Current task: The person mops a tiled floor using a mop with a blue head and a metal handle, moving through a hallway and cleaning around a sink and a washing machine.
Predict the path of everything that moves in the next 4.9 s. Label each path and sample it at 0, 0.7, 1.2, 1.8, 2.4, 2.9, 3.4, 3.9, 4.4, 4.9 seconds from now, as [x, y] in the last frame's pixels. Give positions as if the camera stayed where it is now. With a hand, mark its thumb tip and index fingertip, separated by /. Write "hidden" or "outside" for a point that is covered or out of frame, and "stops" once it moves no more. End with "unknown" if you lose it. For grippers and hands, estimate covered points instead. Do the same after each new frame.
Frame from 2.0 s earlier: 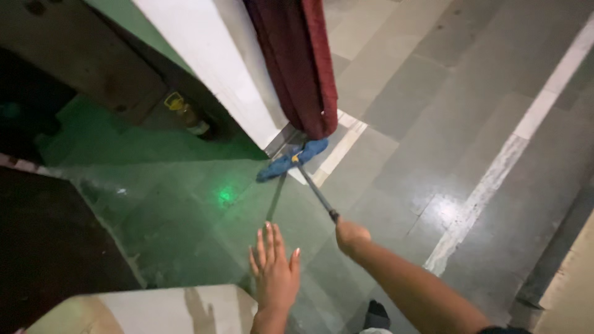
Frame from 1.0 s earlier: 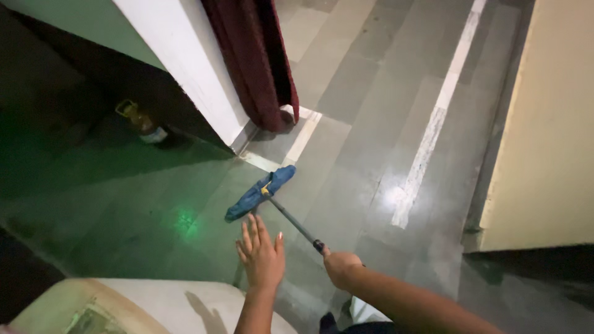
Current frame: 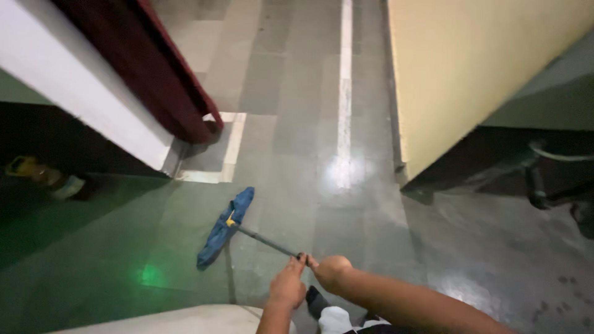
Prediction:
mop with blue head and metal handle: [236, 225] [266, 230] [303, 240] [331, 241] [325, 238] [302, 199] [309, 205] [342, 224] [314, 172] [324, 182]
left hand: [297, 285]/[302, 254] [337, 304]/[336, 264] [363, 332]/[383, 299] outside/[417, 327] outside/[403, 331] [352, 295]/[354, 272] [354, 277]/[357, 248] [395, 306]/[398, 302] [347, 247]/[351, 239] [360, 273]/[359, 267]
right hand: [330, 279]/[310, 255] [364, 299]/[342, 264] outside/[395, 306] outside/[425, 332] outside [361, 297]/[357, 280] [361, 284]/[367, 282] [418, 331]/[417, 321] [357, 265]/[356, 254] [378, 307]/[372, 271]

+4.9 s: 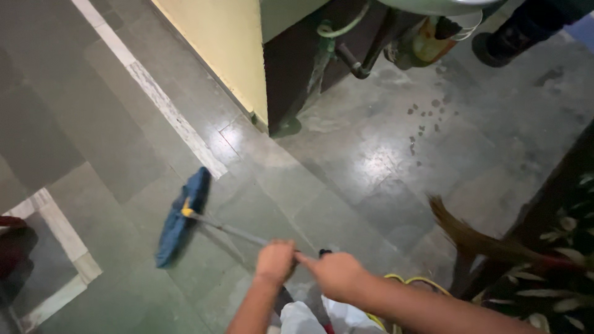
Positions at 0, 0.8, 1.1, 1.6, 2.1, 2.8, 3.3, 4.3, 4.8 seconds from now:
mop with blue head and metal handle: [194, 215] [212, 200] [209, 190] [284, 201] [297, 191] [242, 153] [259, 158] [220, 143] [305, 192]
left hand: [293, 255]/[289, 250] [289, 260]/[291, 256] [283, 240]/[286, 239] [380, 272]/[382, 262] [382, 269]/[384, 259] [302, 210]/[303, 203] [334, 247]/[332, 241] [274, 208]/[279, 200] [370, 273]/[367, 267]
right hand: [322, 277]/[296, 253] [311, 284]/[299, 265] [313, 257]/[294, 246] [415, 307]/[395, 279] [413, 287]/[399, 268] [319, 225]/[309, 209] [353, 272]/[343, 253] [290, 226]/[282, 206] [405, 307]/[392, 286]

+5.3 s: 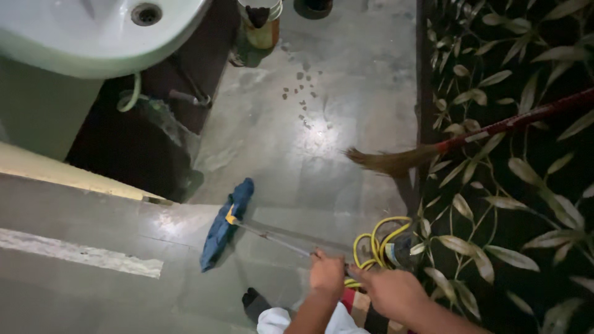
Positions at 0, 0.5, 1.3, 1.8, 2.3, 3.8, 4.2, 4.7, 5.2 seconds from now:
mop with blue head and metal handle: [237, 222] [191, 204] [236, 212] [210, 208] [200, 203] [229, 220] [208, 210] [236, 225] [254, 224]
left hand: [337, 269]/[337, 264] [271, 252]/[271, 244] [306, 263]/[305, 259] [277, 246]/[278, 239] [269, 231]/[267, 227] [325, 259]/[322, 248] [298, 259]/[295, 237] [324, 272]/[329, 245] [343, 265]/[340, 255]
right hand: [365, 287]/[351, 271] [286, 265]/[276, 250] [328, 281]/[316, 260] [299, 262]/[287, 250] [282, 243]/[278, 241] [349, 274]/[341, 264] [310, 258]/[303, 245] [333, 282]/[340, 282] [345, 266]/[352, 266]

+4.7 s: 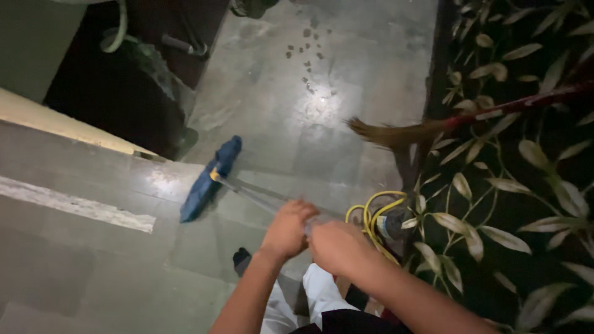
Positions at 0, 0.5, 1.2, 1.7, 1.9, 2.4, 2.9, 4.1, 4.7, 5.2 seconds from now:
mop with blue head and metal handle: [220, 179] [238, 179] [197, 172] [184, 209] [181, 208] [149, 198] [99, 193] [119, 191] [109, 196] [65, 205]
left hand: [307, 234]/[314, 208] [327, 228]/[325, 218] [292, 208]/[289, 206] [269, 234]/[266, 237] [269, 233]/[267, 236] [249, 200]/[245, 203] [197, 177]/[198, 174] [239, 163]/[240, 172] [236, 179]/[235, 176] [179, 167]/[184, 168]
right hand: [313, 243]/[321, 244] [327, 228]/[335, 229] [288, 219]/[298, 217] [272, 254]/[272, 252] [273, 254]/[271, 251] [252, 213]/[251, 211] [200, 187]/[202, 188] [259, 172]/[248, 164] [240, 171]/[232, 169] [189, 166]/[188, 166]

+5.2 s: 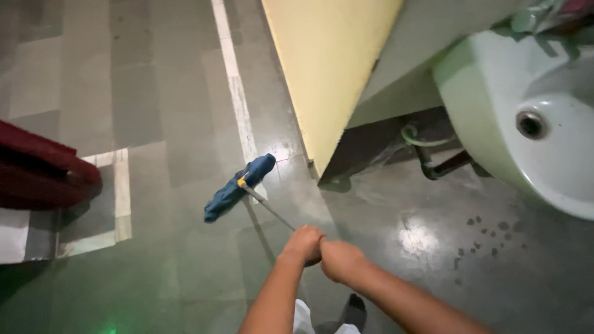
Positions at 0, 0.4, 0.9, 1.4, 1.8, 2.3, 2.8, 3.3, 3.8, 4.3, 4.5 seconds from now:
mop with blue head and metal handle: [246, 187] [246, 189] [240, 210] [212, 206] [206, 203] [197, 203] [200, 207] [199, 199] [181, 194] [181, 197] [183, 205]
left hand: [321, 244]/[321, 246] [319, 258]/[317, 259] [328, 278]/[326, 280] [305, 266]/[307, 264] [298, 268]/[301, 263] [250, 257]/[235, 231] [255, 238]/[226, 246] [249, 253]/[248, 255] [244, 251]/[240, 252] [241, 247]/[233, 248] [239, 250]/[241, 256]
right hand: [330, 261]/[327, 254] [334, 272]/[329, 260] [337, 294]/[334, 278] [316, 276]/[312, 266] [302, 274]/[299, 258] [252, 256]/[251, 260] [241, 265]/[236, 268] [240, 268]/[235, 271] [235, 266]/[231, 270] [226, 268]/[221, 270] [228, 273]/[221, 272]

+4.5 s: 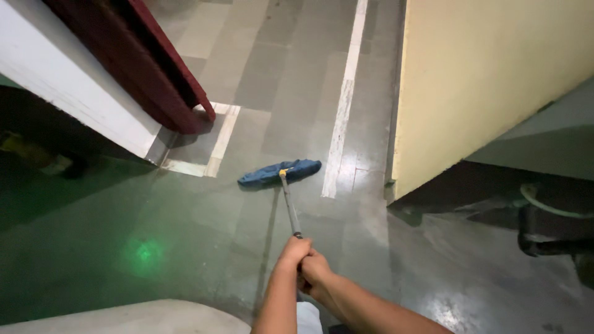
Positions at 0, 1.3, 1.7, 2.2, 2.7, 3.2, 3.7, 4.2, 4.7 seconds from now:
mop with blue head and metal handle: [283, 178] [281, 173] [278, 174] [279, 178] [287, 183] [288, 170] [281, 150] [272, 133] [267, 129]
left hand: [308, 240]/[306, 247] [310, 244]/[299, 233] [308, 239]/[296, 228] [310, 241]/[298, 230] [316, 238]/[304, 230] [319, 229]/[309, 222] [313, 214]/[306, 206] [311, 203]/[302, 196] [310, 187]/[301, 183]
right hand: [299, 257]/[293, 253] [298, 249]/[294, 254] [295, 245]/[292, 248] [295, 245]/[292, 248] [303, 246]/[299, 247] [308, 237]/[304, 242] [304, 217]/[300, 222] [302, 206]/[298, 210] [301, 193]/[299, 197]

